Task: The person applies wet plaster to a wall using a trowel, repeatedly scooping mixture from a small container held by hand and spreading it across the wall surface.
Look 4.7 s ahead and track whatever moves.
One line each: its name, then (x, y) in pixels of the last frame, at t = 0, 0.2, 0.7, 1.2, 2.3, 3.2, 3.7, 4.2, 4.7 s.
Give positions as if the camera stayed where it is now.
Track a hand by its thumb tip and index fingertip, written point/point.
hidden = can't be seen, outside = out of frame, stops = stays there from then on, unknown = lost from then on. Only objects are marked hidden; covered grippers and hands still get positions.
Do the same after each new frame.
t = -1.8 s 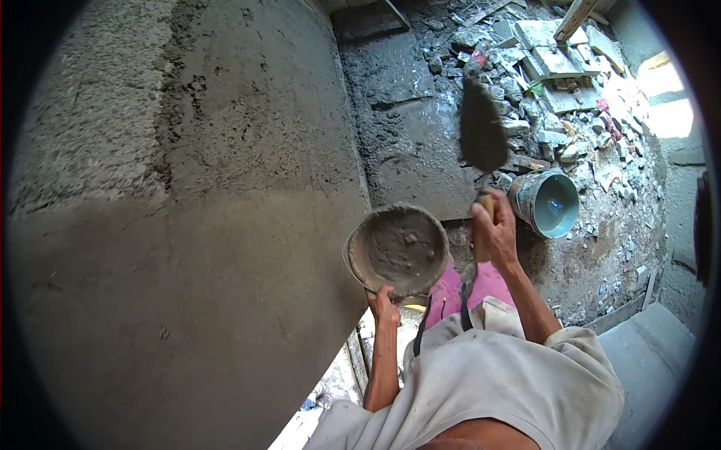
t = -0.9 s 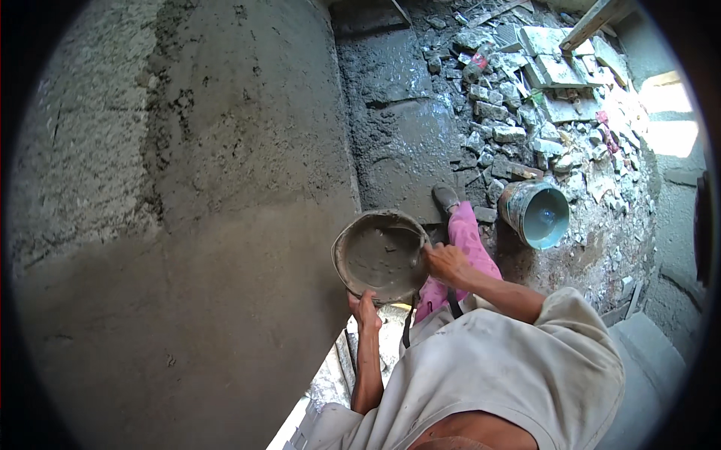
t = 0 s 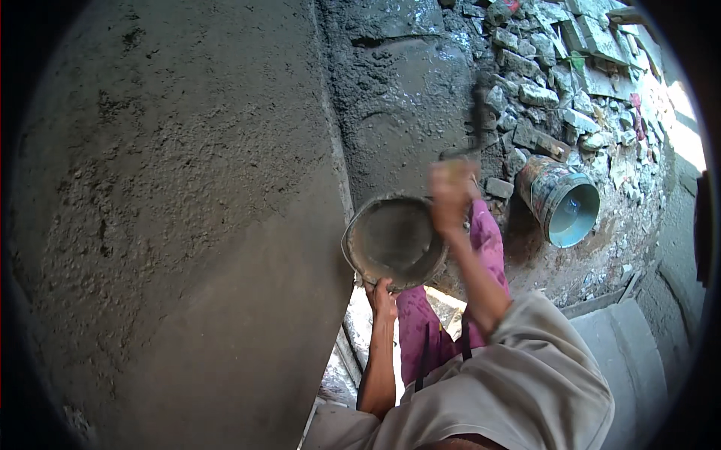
small mortar-coated bucket: (395, 242) (383, 276) (383, 267) (388, 218) (349, 288) (351, 274) (336, 297) (333, 268) (351, 287)
wooden-handled pointed trowel: (475, 129) (233, 221) (434, 259) (548, 289) (391, 284) (290, 185) (350, 326) (385, 305) (596, 59)
left hand: (390, 281)/(375, 268) (379, 320)/(360, 304) (368, 322)/(343, 296) (371, 282)/(351, 259) (338, 338)/(314, 311) (337, 325)/(312, 297) (329, 345)/(306, 315) (316, 326)/(288, 290) (335, 338)/(306, 304)
right hand: (431, 178)/(441, 165) (236, 302)/(244, 274) (459, 300)/(464, 279) (570, 375)/(541, 354) (420, 318)/(424, 302) (237, 241)/(258, 201) (384, 368)/(395, 344) (427, 338)/(426, 332) (367, 204)/(411, 167)

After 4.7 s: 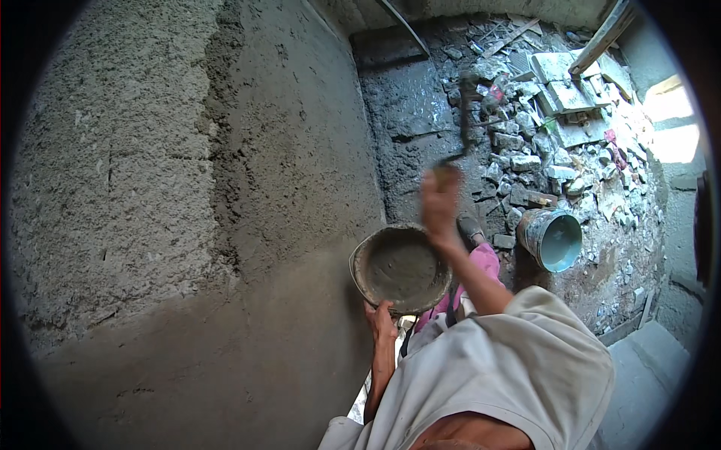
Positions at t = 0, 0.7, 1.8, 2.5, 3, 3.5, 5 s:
small mortar-coated bucket: (401, 270) (399, 264) (412, 258) (419, 213) (413, 219) (391, 255) (401, 219)
wooden-handled pointed trowel: (464, 137) (430, 250) (266, 157) (439, 211) (480, 95) (70, 255) (383, 113)
left hand: (391, 302)/(372, 286) (386, 297)/(370, 281) (408, 293)/(388, 288) (409, 252)/(386, 237) (401, 255)/(383, 242) (381, 294)/(361, 281) (392, 255)/(374, 247)
right hand: (416, 183)/(425, 175) (443, 267)/(446, 257) (278, 211)/(288, 192) (455, 210)/(463, 216) (481, 143)/(473, 138) (143, 374)/(120, 313) (359, 127)/(365, 122)

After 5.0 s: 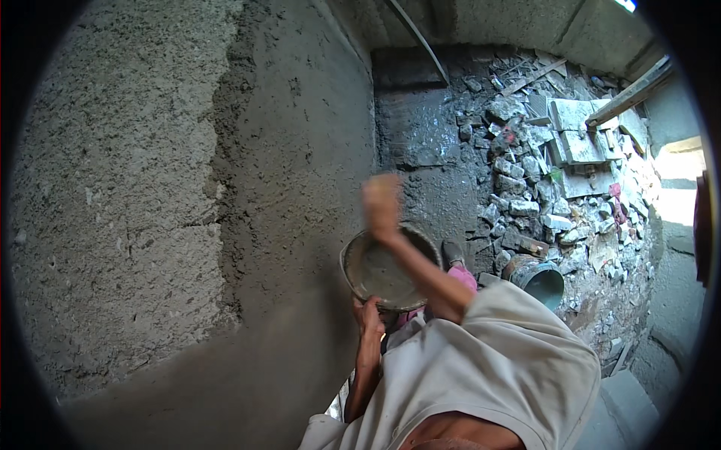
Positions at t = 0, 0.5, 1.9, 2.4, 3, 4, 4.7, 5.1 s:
small mortar-coated bucket: (389, 268) (370, 268) (369, 290) (395, 268) (387, 269) (403, 252) (392, 246) (371, 223)
wooden-handled pointed trowel: (385, 180) (372, 239) (277, 364) (411, 273) (497, 102) (423, 261) (426, 133) (324, 100)
left hand: (375, 300)/(361, 288) (361, 301)/(342, 288) (361, 324)/(342, 311) (380, 300)/(362, 283) (377, 304)/(357, 291) (387, 284)/(366, 265) (379, 267)/(363, 257) (362, 240)/(347, 230)
right hand: (360, 193)/(367, 185) (397, 276)/(398, 258) (332, 368)/(317, 349) (428, 277)/(432, 278) (452, 140)/(464, 136) (437, 265)/(440, 267) (420, 139)/(428, 137) (349, 152)/(350, 131)

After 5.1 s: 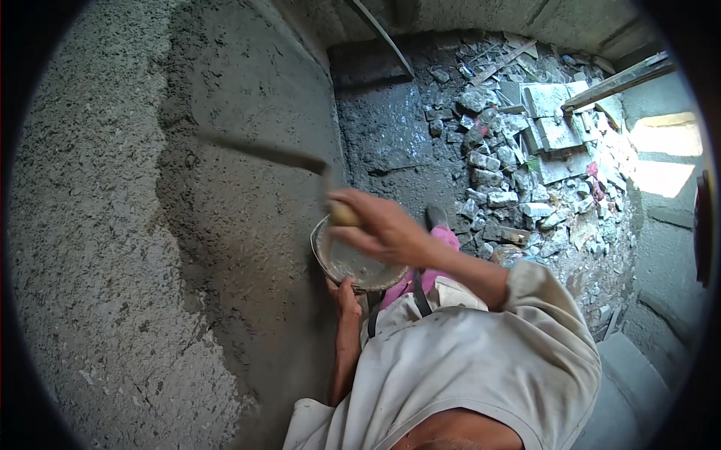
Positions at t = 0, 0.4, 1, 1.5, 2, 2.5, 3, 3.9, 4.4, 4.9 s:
small mortar-coated bucket: (358, 259) (394, 210) (386, 187) (369, 230) (365, 188) (367, 196) (362, 267) (373, 261) (359, 219) (355, 228)
wooden-handled pointed trowel: (299, 164) (409, 203) (477, 49) (110, 181) (393, 162) (398, 176) (398, 87) (391, 260) (428, 113) (129, 158)
left hand: (352, 279)/(334, 267) (378, 242)/(356, 230) (382, 221)/(357, 214) (362, 260)/(338, 257) (355, 226)/(331, 212) (353, 231)/(331, 219) (356, 301)/(333, 283) (351, 292)/(333, 272) (347, 255)/(325, 240) (355, 273)/(327, 269)
right hand: (341, 235)/(337, 203) (424, 217)/(427, 209) (461, 84)/(459, 84) (180, 257)/(166, 212) (421, 173)/(424, 167) (430, 193)/(436, 209) (337, 130)/(347, 125) (406, 270)/(411, 268) (448, 154)/(438, 153) (172, 189)/(176, 160)

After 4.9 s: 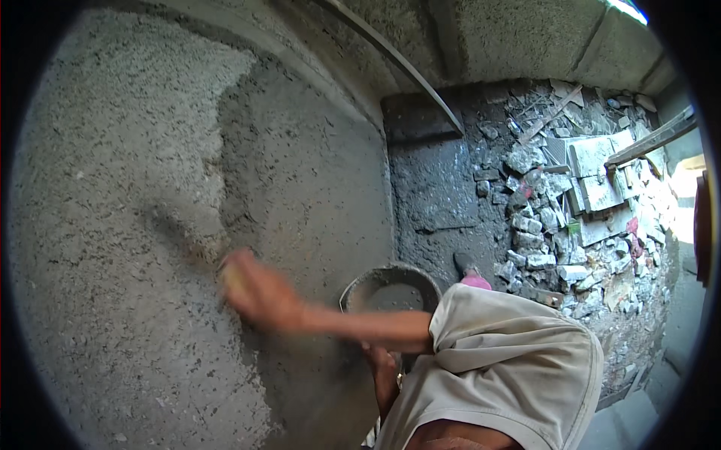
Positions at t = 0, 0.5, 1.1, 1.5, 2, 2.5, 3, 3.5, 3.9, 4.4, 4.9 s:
small mortar-coated bucket: (392, 296) (399, 298) (393, 290) (393, 296) (392, 256) (399, 198) (406, 211) (387, 285) (386, 269) (398, 241) (393, 241)
wooden-handled pointed trowel: (201, 250) (424, 284) (430, 263) (462, 127) (355, 196) (421, 198) (439, 163) (319, 136) (332, 224) (413, 242) (437, 111)
left hand: (385, 336)/(363, 326) (384, 329)/(367, 312) (380, 320)/(363, 304) (388, 325)/(366, 317) (386, 285)/(364, 283) (389, 226)/(370, 211) (394, 240)/(377, 233) (387, 305)/(365, 299) (383, 296)/(364, 290) (385, 272)/(364, 255) (383, 273)/(361, 264)
right hand: (240, 282)/(242, 254) (441, 305)/(446, 293) (458, 284)/(444, 286) (427, 145)/(438, 144) (401, 221)/(398, 208) (438, 205)/(445, 213) (466, 175)/(462, 191) (313, 157)/(323, 153) (380, 253)/(373, 234) (429, 250)/(430, 252) (462, 145)/(449, 151)

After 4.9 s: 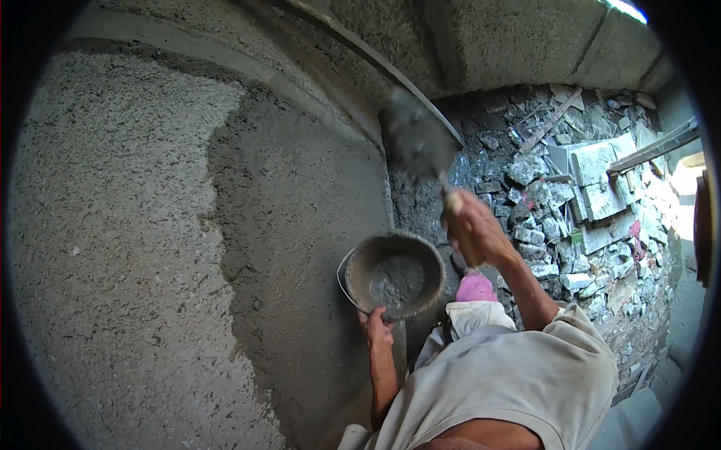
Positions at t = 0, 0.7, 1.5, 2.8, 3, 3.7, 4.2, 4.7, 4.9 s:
small mortar-coated bucket: (393, 277) (378, 324) (396, 305) (392, 268) (396, 263) (401, 286) (375, 337) (398, 338) (408, 357)
wooden-handled pointed trowel: (431, 161) (124, 166) (270, 97) (430, 242) (425, 254) (433, 215) (197, 213) (415, 331) (429, 333)
left hand: (384, 309)/(363, 299) (381, 343)/(361, 337) (390, 334)/(372, 327) (380, 297)/(362, 284) (386, 291)/(367, 276) (389, 317)/(369, 305) (377, 358)/(354, 352) (383, 366)/(366, 352) (394, 378)/(382, 361)
right hand: (458, 201)/(444, 202) (163, 248)/(161, 205) (275, 93)/(267, 106) (454, 263)/(459, 251) (440, 260)/(447, 252) (459, 239)/(451, 243) (233, 253)/(237, 235) (432, 345)/(432, 332) (439, 347)/(444, 339)

